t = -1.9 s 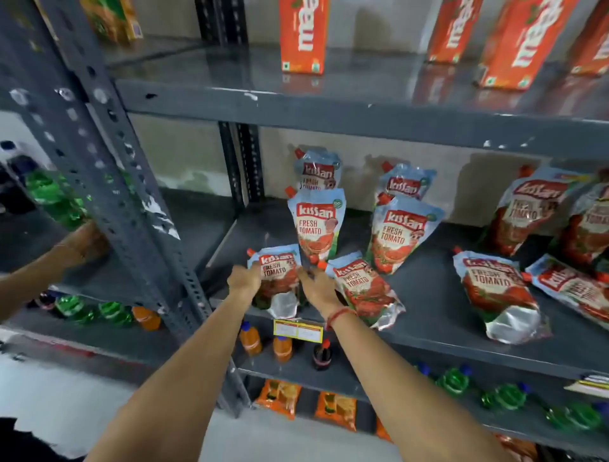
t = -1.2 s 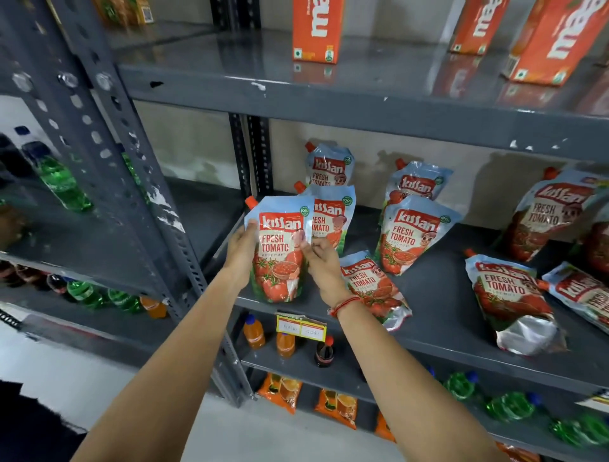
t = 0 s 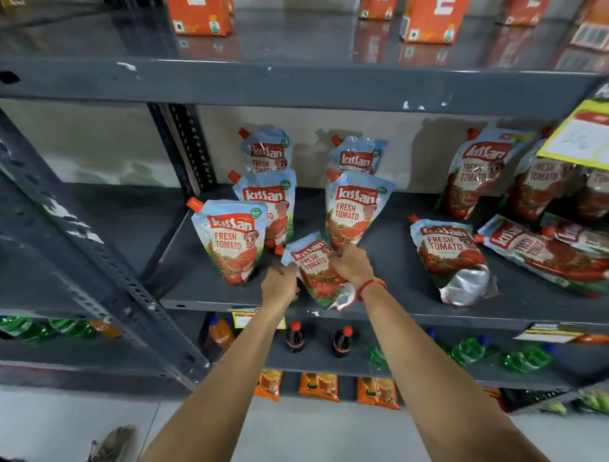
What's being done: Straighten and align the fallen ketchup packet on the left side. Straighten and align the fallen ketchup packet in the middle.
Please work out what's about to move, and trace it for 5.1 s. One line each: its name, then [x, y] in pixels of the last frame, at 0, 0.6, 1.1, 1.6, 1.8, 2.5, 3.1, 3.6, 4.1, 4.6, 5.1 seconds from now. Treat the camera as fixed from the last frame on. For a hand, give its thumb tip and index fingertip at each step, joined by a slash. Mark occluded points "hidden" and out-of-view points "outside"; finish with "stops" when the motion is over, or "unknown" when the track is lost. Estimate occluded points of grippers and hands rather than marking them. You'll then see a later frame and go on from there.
small Kissan ketchup pouch: [319, 271] [326, 251] [315, 241] [299, 245] stops
large Kissan ketchup pouch: [452, 260] [452, 260] [452, 260] [452, 260] [458, 262] [443, 257] [476, 229] [468, 231] [458, 229] stops
large Kissan ketchup pouch: [540, 253] [540, 253] [540, 253] [540, 253] [540, 253] [540, 253] [540, 253] [540, 253] [520, 253] [510, 264] [515, 253]
left hand: [293, 262]/[292, 271] [286, 229]/[294, 233] [284, 227]/[290, 226] [405, 234]/[402, 232] [420, 239]/[406, 244] [429, 236]/[425, 247] [453, 203]/[461, 206] [443, 220]/[425, 220] [520, 249]/[505, 257] [505, 254]/[491, 259] [511, 232]/[522, 238]
right hand: [330, 254]/[337, 254] [329, 241]/[334, 229] [325, 233]/[331, 225] [448, 217]/[448, 215] [479, 243]/[477, 248] [462, 241]/[458, 252] [526, 194]/[515, 194] [536, 202]/[530, 204] [581, 245]/[588, 252] [569, 252]/[577, 260] [572, 240]/[558, 246]

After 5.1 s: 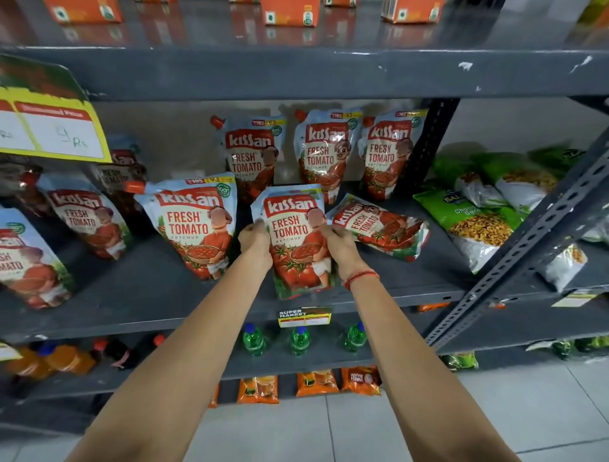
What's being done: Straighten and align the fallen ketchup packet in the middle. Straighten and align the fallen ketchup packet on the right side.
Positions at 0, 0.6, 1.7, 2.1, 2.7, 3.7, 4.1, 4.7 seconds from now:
large Kissan ketchup pouch: [296, 239] [297, 219] [292, 216] stops
large Kissan ketchup pouch: [380, 227] [380, 227] [373, 237] [379, 237] [405, 215] [425, 217] [436, 217] [446, 215]
left hand: [261, 221]/[273, 225] [257, 197]/[258, 196] [348, 226]/[344, 237] [357, 224]/[347, 221] [378, 189]/[388, 189] [407, 266]/[394, 243] [414, 269]/[402, 244] [420, 269]/[405, 242]
right hand: [320, 222]/[318, 229] [328, 193]/[325, 193] [382, 228]/[397, 235] [408, 225]/[398, 236] [447, 182]/[438, 185] [429, 240]/[428, 235] [441, 240]/[437, 237] [452, 239]/[450, 237]

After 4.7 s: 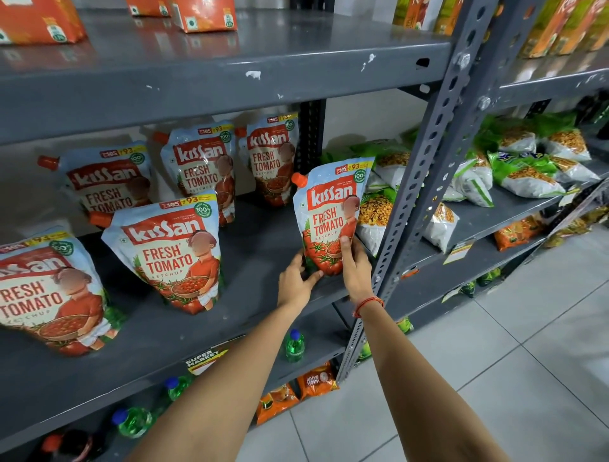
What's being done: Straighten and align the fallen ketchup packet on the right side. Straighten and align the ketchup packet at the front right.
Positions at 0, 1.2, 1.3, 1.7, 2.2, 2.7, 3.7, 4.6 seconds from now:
large Kissan ketchup pouch: [46, 293] [46, 293] [46, 293] [46, 293] [46, 293] [46, 293] [109, 294] [142, 295]
large Kissan ketchup pouch: [170, 253] [222, 253] [235, 250] [254, 249] [256, 250] [266, 253] stops
left hand: [323, 274]/[306, 249] [219, 307]/[204, 288] [229, 306]/[215, 285] [245, 306]/[230, 285] [219, 300]/[227, 294] [126, 334]/[133, 326] [114, 350]/[97, 326] [112, 348]/[117, 335]
right hand: [344, 237]/[345, 234] [230, 286]/[251, 266] [242, 284]/[262, 264] [261, 282]/[278, 266] [259, 283]/[280, 268] [206, 317]/[214, 306] [117, 327]/[140, 301] [136, 338]/[169, 303]

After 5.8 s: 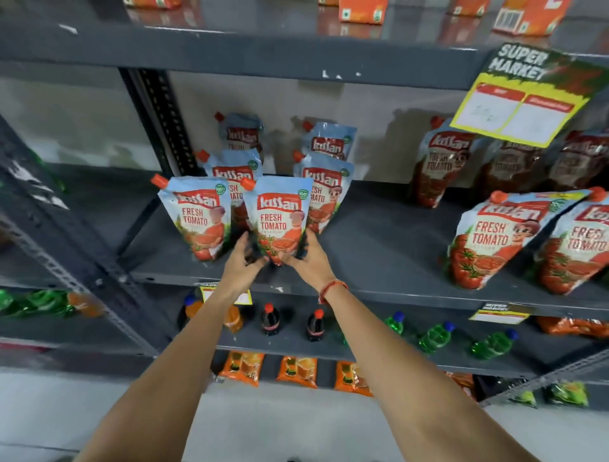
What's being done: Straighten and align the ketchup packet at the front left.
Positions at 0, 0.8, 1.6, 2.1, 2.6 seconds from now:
small Kissan ketchup pouch: [199, 216] [199, 216] [202, 219] [227, 225] [231, 226]
small Kissan ketchup pouch: [279, 218] [311, 229] stops
left hand: [269, 257]/[249, 231] [299, 264]/[289, 250] [191, 244]/[185, 225] [219, 254]/[212, 235] [222, 254]/[214, 238]
right hand: [278, 254]/[297, 228] [308, 261]/[321, 245] [225, 261]/[246, 231] [230, 254]/[243, 236] [234, 254]/[245, 240]

